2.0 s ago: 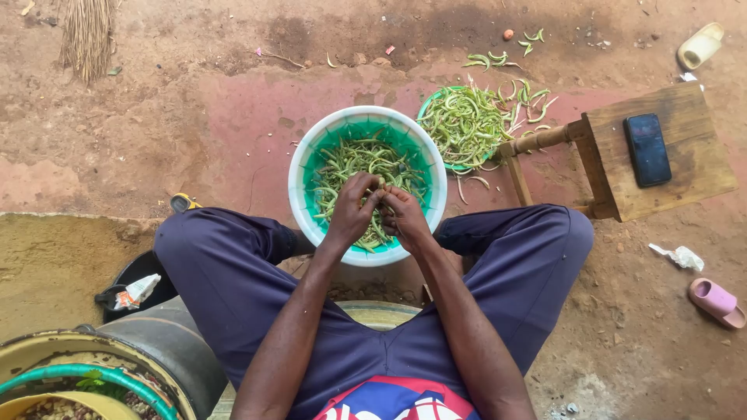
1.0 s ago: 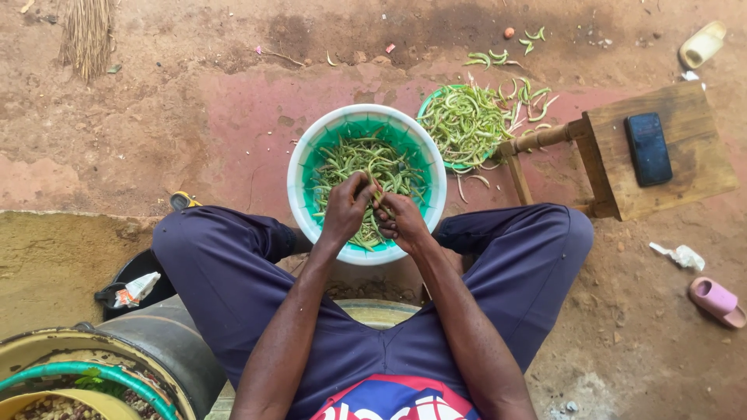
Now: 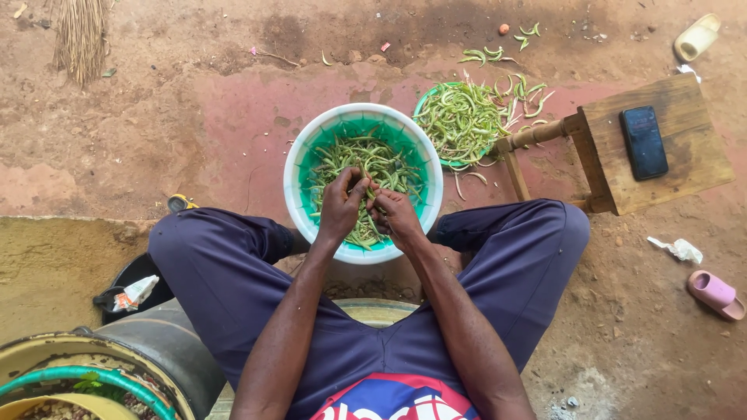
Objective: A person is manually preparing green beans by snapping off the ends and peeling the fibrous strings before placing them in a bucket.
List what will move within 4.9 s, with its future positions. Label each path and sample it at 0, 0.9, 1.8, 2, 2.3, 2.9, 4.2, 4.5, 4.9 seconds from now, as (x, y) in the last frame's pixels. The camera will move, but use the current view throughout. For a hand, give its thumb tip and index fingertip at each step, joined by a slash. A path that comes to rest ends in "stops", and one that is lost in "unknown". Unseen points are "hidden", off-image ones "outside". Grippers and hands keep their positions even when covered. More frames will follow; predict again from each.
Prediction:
green bean pod: hidden (378, 179) (383, 190) (361, 189) (356, 180) (368, 187) (374, 179) stops
left hand: (359, 176)/(366, 180) (369, 191)/(358, 199) (380, 191)/(382, 192) (369, 190)/(370, 194) (363, 180)/(362, 191) (372, 182)/(375, 182) (379, 190)/(376, 188) (373, 179)/(370, 184) (372, 182)/(371, 187)
right hand: (370, 201)/(367, 206) (383, 183)/(383, 185) (385, 184)/(389, 190) (417, 171)/(424, 170) (409, 176)/(408, 175) (377, 188)/(376, 188) (397, 178)/(390, 176) (377, 191)/(372, 191) (375, 191)/(369, 195)

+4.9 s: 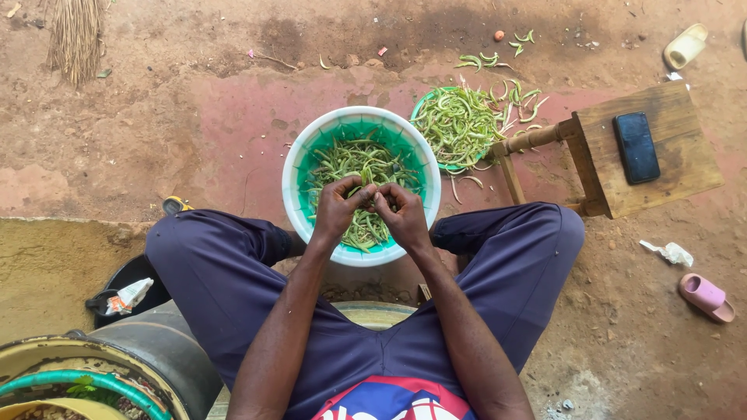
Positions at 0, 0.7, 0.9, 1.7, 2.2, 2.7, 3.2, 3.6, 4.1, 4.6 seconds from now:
green bean pod: hidden hidden hidden (375, 192) (379, 192) (389, 185) (391, 181) (391, 195) (384, 196) (382, 202)
left hand: (369, 184)/(368, 189) (381, 194)/(380, 198) (379, 194)/(372, 194) (372, 189)/(378, 191) (380, 196)/(383, 188) (375, 190)/(375, 202) (357, 188)/(354, 187) (387, 202)/(385, 206) (382, 199)/(377, 210) (382, 199)/(370, 217)
right hand: (372, 193)/(366, 197) (394, 185)/(387, 189) (383, 187)/(380, 182) (381, 191)/(380, 189) (382, 193)/(380, 188) (409, 177)/(408, 175) (411, 178)/(410, 175) (397, 186)/(394, 183) (388, 196)/(384, 189) (380, 199)/(378, 196)

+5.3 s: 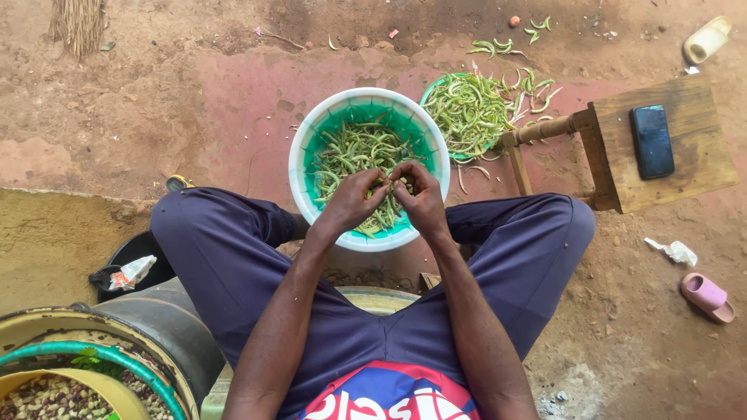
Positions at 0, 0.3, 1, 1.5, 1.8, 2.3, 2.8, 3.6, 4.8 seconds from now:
green bean pod: (389, 183) (401, 177) (380, 172) (382, 171) (385, 167) (386, 171) (382, 174) (369, 173) (376, 154)
left hand: (389, 186)/(388, 185) (395, 182)/(396, 191) (380, 167)/(379, 176) (379, 172)/(381, 179) (384, 166)/(383, 177) (380, 166)/(383, 172) (382, 165)/(384, 172) (362, 156)/(363, 162) (382, 163)/(383, 176)
right hand: (396, 181)/(392, 175) (403, 175)/(401, 170) (380, 177)/(379, 183) (384, 175)/(382, 191) (388, 178)/(382, 185) (385, 184)/(383, 187) (379, 192)/(377, 191) (380, 184)/(372, 181) (387, 178)/(381, 188)

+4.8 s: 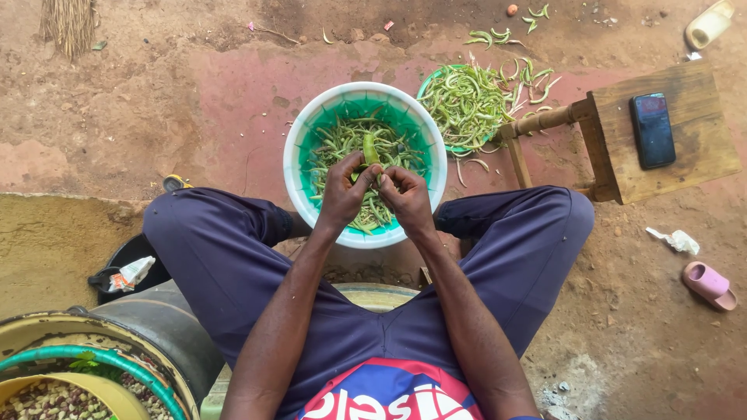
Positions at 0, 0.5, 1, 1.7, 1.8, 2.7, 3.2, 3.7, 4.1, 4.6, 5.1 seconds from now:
green bean pod: (370, 150) (358, 147) (350, 144) (384, 152) (384, 153) hidden hidden hidden hidden hidden hidden
left hand: (376, 160)/(378, 173) (367, 158)/(374, 161) (356, 153)/(359, 165) (352, 150)/(374, 143) (361, 156)/(379, 145) (352, 167)/(332, 155) (362, 164)/(347, 156) (340, 172)/(345, 160) (347, 167)/(336, 157) (356, 166)/(352, 154) (360, 160)/(359, 164)
right hand: (382, 175)/(377, 184) (395, 165)/(386, 167) (386, 162)/(378, 156) (381, 173)/(386, 162) (367, 182)/(382, 162) (408, 156)/(414, 142) (381, 155)/(386, 147) (409, 155)/(403, 150) (383, 189)/(391, 167) (360, 181)/(358, 173) (374, 169)/(375, 162)

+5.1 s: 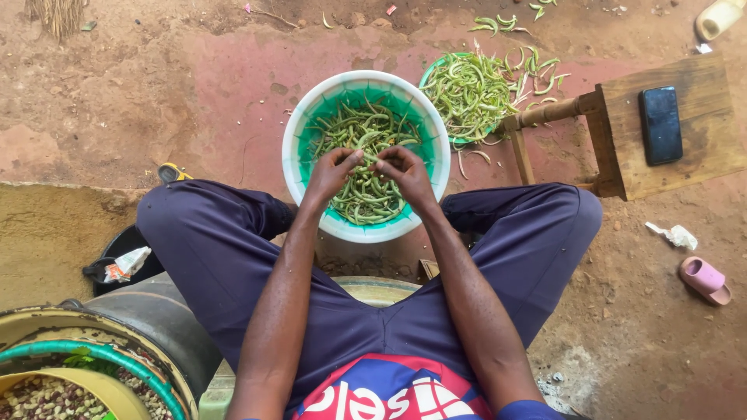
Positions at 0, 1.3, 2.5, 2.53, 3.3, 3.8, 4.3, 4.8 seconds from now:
left hand: (362, 153)/(360, 156) (377, 154)/(369, 164) (380, 157)/(372, 169) (380, 156)/(371, 169) (376, 154)/(373, 168) (377, 153)/(373, 165) (378, 155)/(374, 169) (367, 147)/(363, 159)
right hand: (375, 163)/(377, 155) (369, 171)/(362, 183) (373, 169)/(367, 178) (372, 168)/(366, 178) (376, 166)/(372, 177) (373, 169)/(368, 179) (375, 170)/(371, 182) (368, 170)/(359, 174)

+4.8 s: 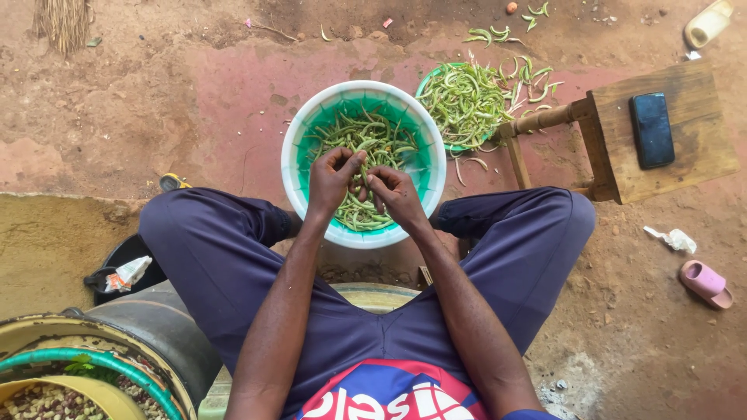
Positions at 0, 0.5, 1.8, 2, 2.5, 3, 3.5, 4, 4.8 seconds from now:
green bean pod: hidden hidden (355, 148) (353, 149) (355, 153) (363, 158) (365, 161) (379, 169) (374, 171)
left hand: (364, 154)/(360, 166) (366, 157)/(365, 170) (362, 156)/(365, 158) (364, 157)/(366, 156) (365, 167)/(367, 168) (371, 161)/(370, 170) (368, 158)/(372, 168) (374, 171)/(374, 173) (369, 174)/(365, 182)
right hand: (365, 176)/(356, 180) (364, 179)/(359, 188) (373, 169)/(371, 163) (375, 168)/(375, 159) (374, 169)/(370, 167) (376, 163)/(373, 158) (375, 166)/(375, 165) (381, 162)/(380, 167) (372, 170)/(373, 168)

